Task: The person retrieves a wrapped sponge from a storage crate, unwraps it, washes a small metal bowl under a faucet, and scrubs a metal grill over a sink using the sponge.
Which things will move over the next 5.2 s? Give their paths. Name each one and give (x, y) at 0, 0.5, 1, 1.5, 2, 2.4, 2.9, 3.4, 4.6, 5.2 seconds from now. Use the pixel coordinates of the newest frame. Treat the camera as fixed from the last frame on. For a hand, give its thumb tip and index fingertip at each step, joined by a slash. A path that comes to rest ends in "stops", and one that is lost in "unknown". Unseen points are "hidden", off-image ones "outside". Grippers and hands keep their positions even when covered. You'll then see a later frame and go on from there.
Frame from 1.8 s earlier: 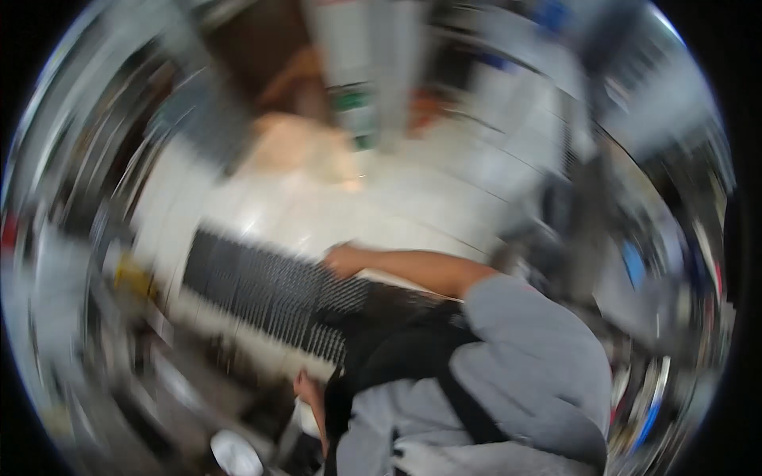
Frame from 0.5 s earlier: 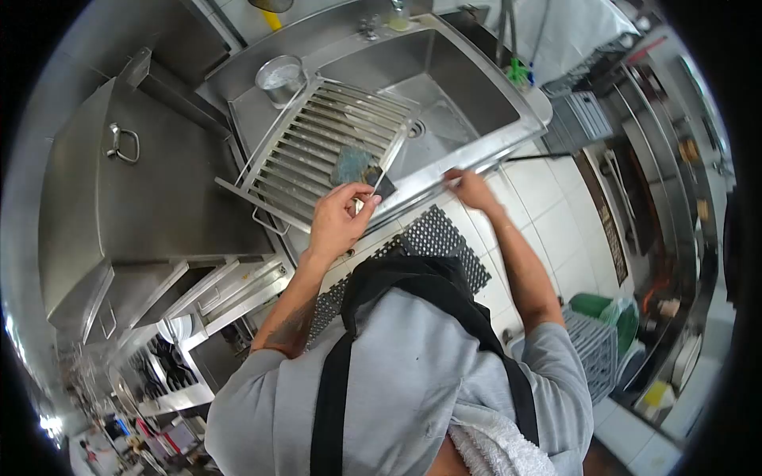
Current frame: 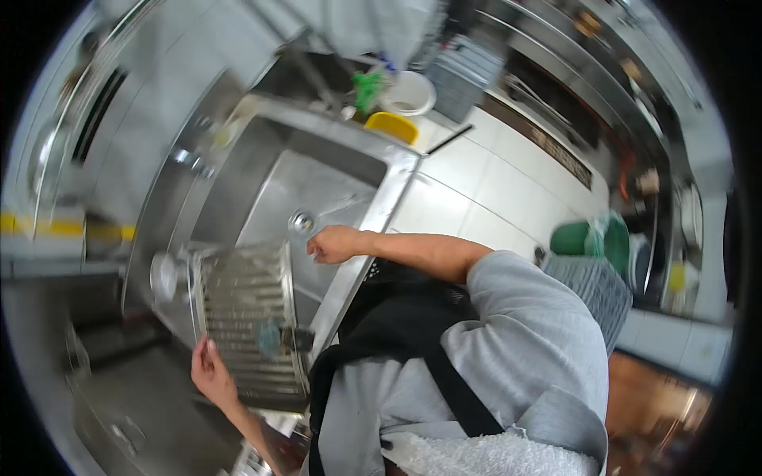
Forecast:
small metal bowl: (166, 276) (166, 273) (244, 220) (365, 158) (480, 117) (593, 116) (676, 176) (693, 218) hidden hidden
left hand: (209, 343)/(202, 334) (168, 283)/(163, 277) (247, 232)/(244, 223) (365, 199)/(364, 193) (480, 118)/(478, 117) (589, 104)/(587, 105) (668, 167)/(666, 165) (610, 117)/(603, 111) (565, 96)/(561, 100) (516, 46)/(513, 49)
right hand: (319, 261)/(314, 253) (494, 231)/(497, 227) (518, 281)/(518, 282) (538, 281)/(535, 282) (584, 230)/(583, 231) (636, 173)/(634, 174) (672, 189)/(668, 191) (688, 233)/(685, 235) (630, 82)/(630, 77) (551, 19)/(546, 11)

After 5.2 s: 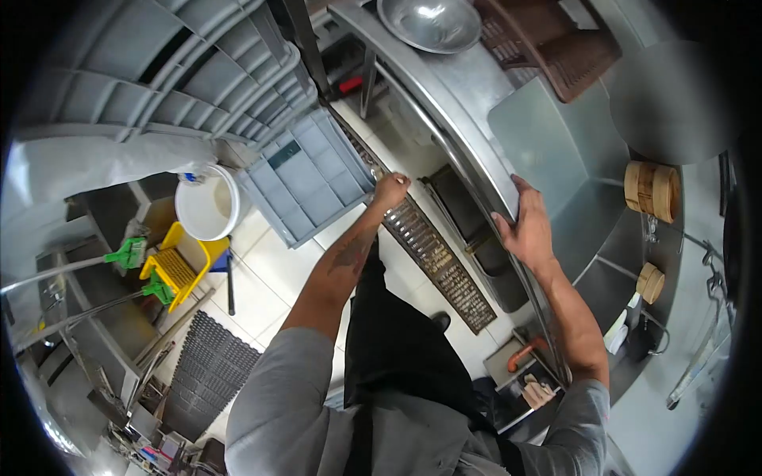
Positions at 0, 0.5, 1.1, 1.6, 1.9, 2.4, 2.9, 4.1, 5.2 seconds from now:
small plastic bag with white contents: hidden hidden hidden hidden (395, 123) (395, 123) (396, 128) (301, 200) (301, 200)
translucent plastic container lid: (399, 133) (399, 133) (394, 102) (384, 104) (400, 91) (426, 67) (426, 67) hidden (420, 109)
left hand: (410, 181)/(404, 181) (420, 124)/(418, 129) (408, 128)/(400, 132) (396, 145)/(382, 147) (426, 114)/(421, 111) (398, 141)/(391, 155) (407, 127)/(408, 133) (359, 165)/(351, 162) (407, 123)/(405, 116)
right hand: (503, 221)/(518, 185) (519, 230)/(530, 190) (525, 240)/(528, 213) (522, 246)/(528, 219) (519, 240)/(521, 217) (525, 240)/(525, 224) (540, 255)/(543, 249) (504, 216)/(508, 178) (526, 259)/(530, 222)

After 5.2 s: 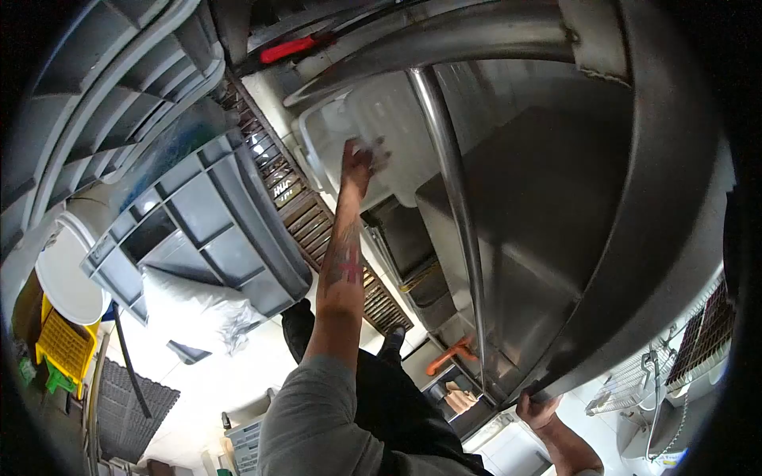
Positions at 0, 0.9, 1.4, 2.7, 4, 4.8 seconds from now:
small plastic bag with white contents: (200, 309) (190, 294) (429, 441) (471, 459) (470, 473) (477, 467)
translucent plastic container lid: (399, 129) (344, 157) (344, 157) hidden hidden hidden
left hand: (373, 150)/(370, 135) (213, 338)/(173, 318) (437, 451)/(439, 434) (482, 465)/(481, 464) outside outside/(483, 473)
right hand: (522, 399)/(543, 377) (542, 404)/(570, 382) (449, 467)/(481, 459) (479, 471)/(478, 469) stops

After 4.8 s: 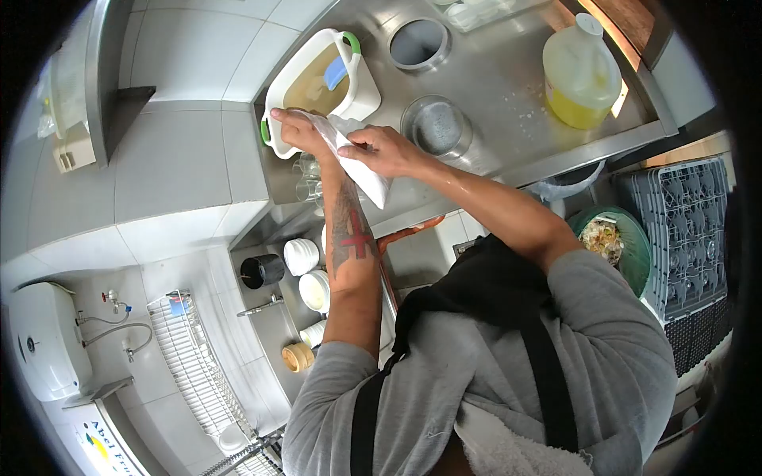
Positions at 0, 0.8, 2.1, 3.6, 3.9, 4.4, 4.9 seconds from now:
small plastic bag with white contents: (355, 161) (364, 138) (397, 148) (449, 268) hidden hidden hidden
left hand: (270, 112)/(310, 121) (311, 90)/(329, 115) (404, 72)/(392, 97) (418, 266)/(425, 264) (445, 250)/(435, 246) (433, 222)/(429, 224) (424, 165)/(425, 161)
right hand: (341, 156)/(357, 151) (371, 158)/(370, 136) (393, 128)/(383, 143) (626, 338)/(628, 335) (620, 346)/(625, 345) (623, 341)/(625, 339) (627, 367)/(628, 368)

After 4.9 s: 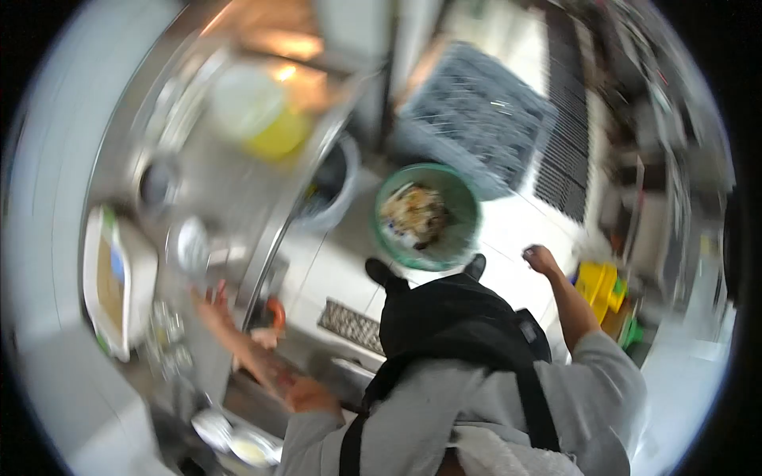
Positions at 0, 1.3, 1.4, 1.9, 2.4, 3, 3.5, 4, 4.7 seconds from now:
small metal bowl: (192, 245) (540, 111) (569, 108) (674, 154) (681, 248) (663, 250) (666, 252) (670, 255) (661, 253)
left hand: (203, 288)/(205, 284) (554, 126)/(539, 121) (579, 111)/(568, 105) (673, 146)/(674, 145) (683, 238)/(683, 241) (663, 245)/(663, 244) (682, 254)/(679, 257) (681, 263)/(678, 266) (681, 260)/(679, 261)
right hand: (524, 255)/(527, 254) (614, 287)/(612, 286) (626, 277)/(624, 277) (657, 291)/(654, 296) (691, 273)/(692, 276) (682, 265)/(680, 265) (679, 262)/(679, 258) (677, 261)/(674, 261) (658, 257)/(655, 257)

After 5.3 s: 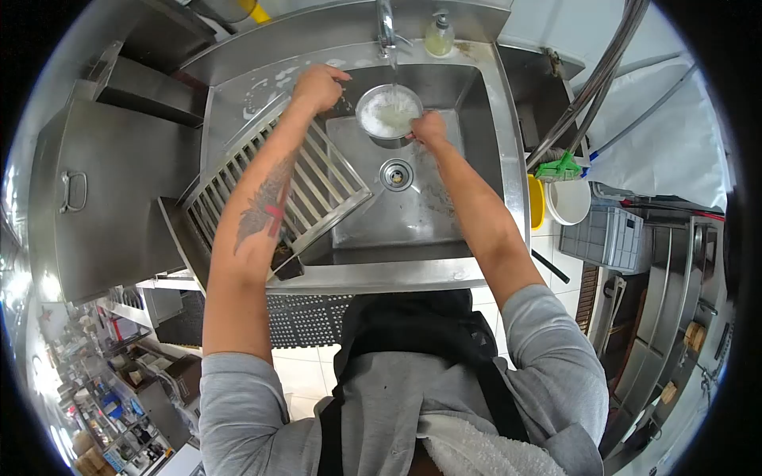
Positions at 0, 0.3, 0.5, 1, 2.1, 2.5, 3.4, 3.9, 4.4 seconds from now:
small metal bowl: (389, 114) (380, 106) (360, 84) (294, 64) (287, 64) stops
green scouring pad: (263, 237) (263, 237) (263, 237) (263, 237) (263, 237) (263, 237) (257, 219) (406, 180) (355, 168)
dark sponge: (287, 265) (287, 265) (287, 265) (287, 265) (287, 265) (287, 265) (287, 265) (273, 249) (338, 189)
chrome faucet handle: (401, 40) (401, 40) (401, 40) (401, 40) (401, 40) (390, 41) (371, 45) stops
left hand: (337, 87)/(344, 80) (183, 133)/(188, 120) (121, 257)/(122, 243) (291, 426)/(298, 427) (263, 412)/(265, 409) (283, 449)/(287, 448) (236, 292)/(232, 286) (265, 252)/(263, 248) (300, 190)/(298, 177)
right hand: (413, 121)/(414, 124) (407, 113)/(403, 121) (392, 96)/(388, 106) (312, 68)/(311, 74) (405, 46)/(398, 48) (417, 33)/(414, 34) (253, 245)/(251, 221) (384, 194)/(397, 180) (333, 163)/(319, 157)

